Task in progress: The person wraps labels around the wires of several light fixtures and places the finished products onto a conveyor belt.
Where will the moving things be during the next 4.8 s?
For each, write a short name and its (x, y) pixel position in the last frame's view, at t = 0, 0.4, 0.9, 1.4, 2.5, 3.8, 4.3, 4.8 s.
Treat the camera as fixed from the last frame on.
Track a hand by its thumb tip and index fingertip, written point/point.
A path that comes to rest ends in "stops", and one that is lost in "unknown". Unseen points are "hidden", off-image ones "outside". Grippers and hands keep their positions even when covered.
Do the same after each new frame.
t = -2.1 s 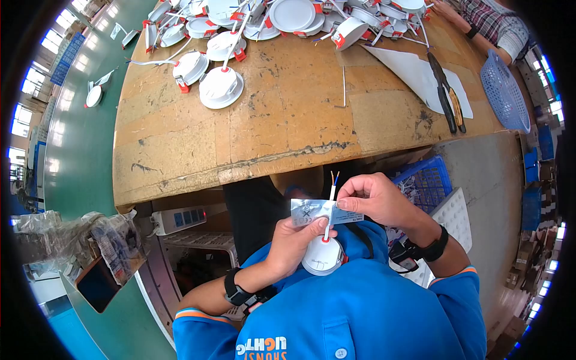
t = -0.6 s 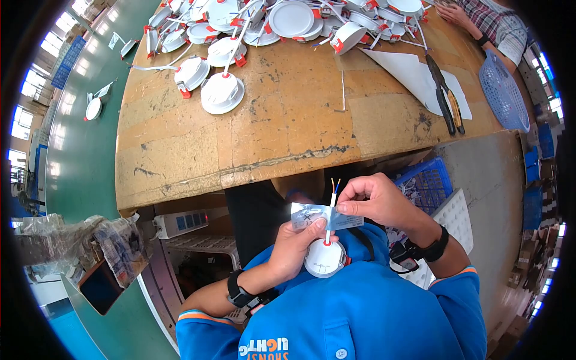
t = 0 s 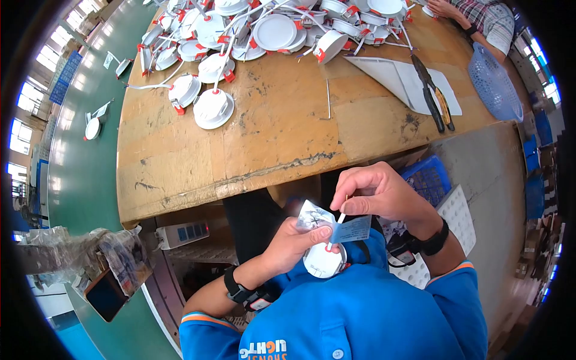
white round downlight with wire and red clips: (325, 258) (327, 234) (330, 253) (322, 263) stops
silver printed label: (333, 225) (336, 202) (341, 218) (321, 215) (337, 235) (326, 215) stops
left hand: (327, 231)/(335, 228) (328, 221)/(323, 198) (336, 239)/(339, 218) (322, 233)/(329, 235) (324, 236)/(329, 218) (320, 226)/(326, 221) stops
right hand: (344, 213)/(336, 206) (355, 191)/(353, 186) (366, 199)/(361, 196) (341, 206)/(337, 196) (335, 225)/(335, 220) (339, 205)/(339, 203) (338, 206)/(338, 204) unknown

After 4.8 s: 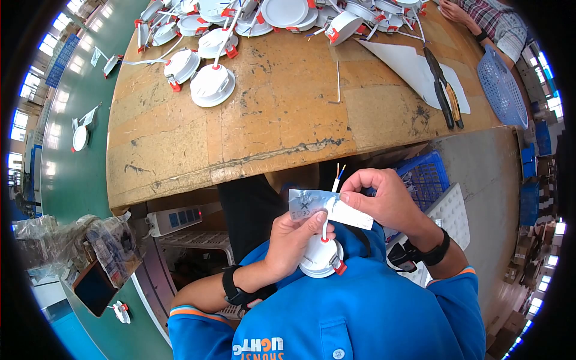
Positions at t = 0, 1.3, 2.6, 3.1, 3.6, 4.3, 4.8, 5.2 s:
white round downlight with wire and red clips: (320, 256) (323, 255) (331, 226) (317, 223) stops
silver printed label: (330, 208) (332, 208) (337, 181) (312, 168) stops
left hand: (320, 216)/(328, 213) (321, 213)/(331, 219) (317, 185)/(330, 185) (296, 187)/(310, 187) (297, 188)/(308, 188) (295, 186)/(305, 192) stops

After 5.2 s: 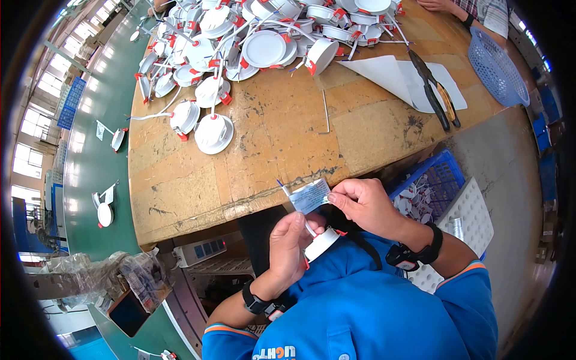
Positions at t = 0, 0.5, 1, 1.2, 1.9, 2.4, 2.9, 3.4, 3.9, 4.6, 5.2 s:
white round downlight with wire and red clips: (321, 244) (322, 244) (322, 245) (321, 245) (321, 245) (321, 245) (319, 245) (318, 254) (315, 251) (306, 247) (263, 265)
silver printed label: (310, 195) (309, 196) (310, 196) (310, 196) (309, 197) (309, 196) (306, 197) (305, 204) (317, 211) (312, 208) (283, 215)
right hand: (332, 197)/(333, 199) (332, 197)/(333, 199) (332, 197)/(333, 198) (332, 197)/(333, 198) (331, 195)/(333, 200) (331, 194)/(333, 199) (334, 196)/(337, 196) (335, 196)/(328, 186) (350, 203)/(332, 199) (347, 169)/(341, 164) (341, 105)/(345, 100)

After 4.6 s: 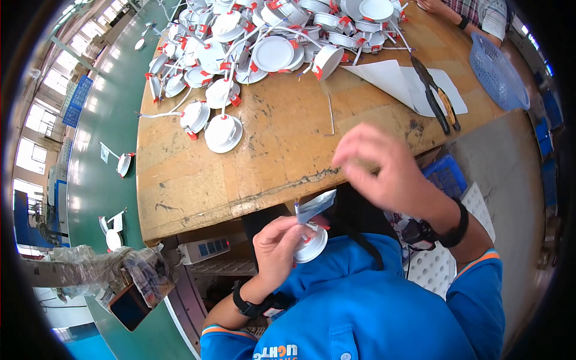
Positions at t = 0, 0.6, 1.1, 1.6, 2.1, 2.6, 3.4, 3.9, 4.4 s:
white round downlight with wire and red clips: (310, 243) (268, 260) (263, 258) (265, 256) (266, 255) (255, 247) (273, 234) stops
silver printed label: (316, 206) (289, 211) (295, 212) (298, 210) (299, 209) (275, 198) (272, 180) stops
metal hex key: (331, 115) (334, 107) (322, 187) (316, 180) (321, 197) (331, 189) (316, 137) stops
left hand: (297, 228)/(304, 220) (261, 224)/(269, 224) (266, 223)/(274, 224) (269, 220)/(278, 220) (271, 219)/(278, 219) (249, 211)/(256, 209) (250, 199)/(259, 198) (257, 200)/(265, 195) (255, 203)/(262, 197)
right hand: (350, 168)/(345, 163) (345, 109)/(349, 104) (336, 179)/(329, 172) (328, 178)/(326, 172) (333, 198)/(326, 194) (347, 180)/(339, 176) (322, 164)/(315, 144) (305, 176)/(292, 159) (302, 174)/(298, 162)

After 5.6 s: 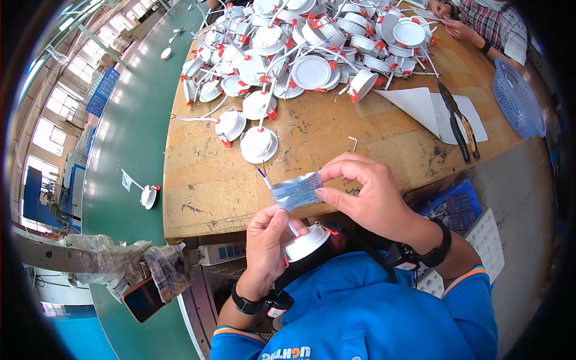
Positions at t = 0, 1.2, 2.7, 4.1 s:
white round downlight with wire and red clips: (306, 243) (251, 191) (247, 187) (296, 162)
silver printed label: (297, 191) (307, 197) (283, 201) (293, 189)
left hand: (279, 212)/(289, 210) (286, 215)/(292, 208) (272, 215)/(271, 208) (274, 192)/(271, 198)
right hand: (324, 193)/(324, 179) (348, 200)/(346, 196) (299, 200)/(300, 196) (310, 180)/(314, 182)

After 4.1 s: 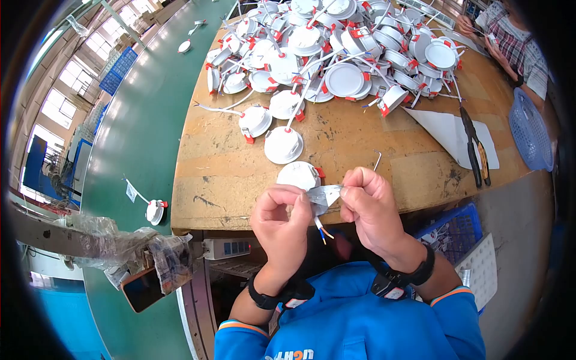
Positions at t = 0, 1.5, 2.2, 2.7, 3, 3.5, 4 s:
silver printed label: (324, 196) (332, 190) (340, 167) (324, 177) (314, 176) (318, 164) (325, 163)
left hand: (303, 197)/(300, 202) (315, 184)/(313, 202) (286, 165)/(298, 182) (281, 157)/(311, 175) (274, 152)/(319, 173) (274, 155)/(284, 172) (282, 156)/(292, 173)
right hand: (342, 189)/(345, 191) (350, 179)/(356, 190) (389, 153)/(384, 180) (339, 188)/(345, 175) (347, 161)/(348, 159) (339, 156)/(342, 148) (352, 181)/(357, 110)

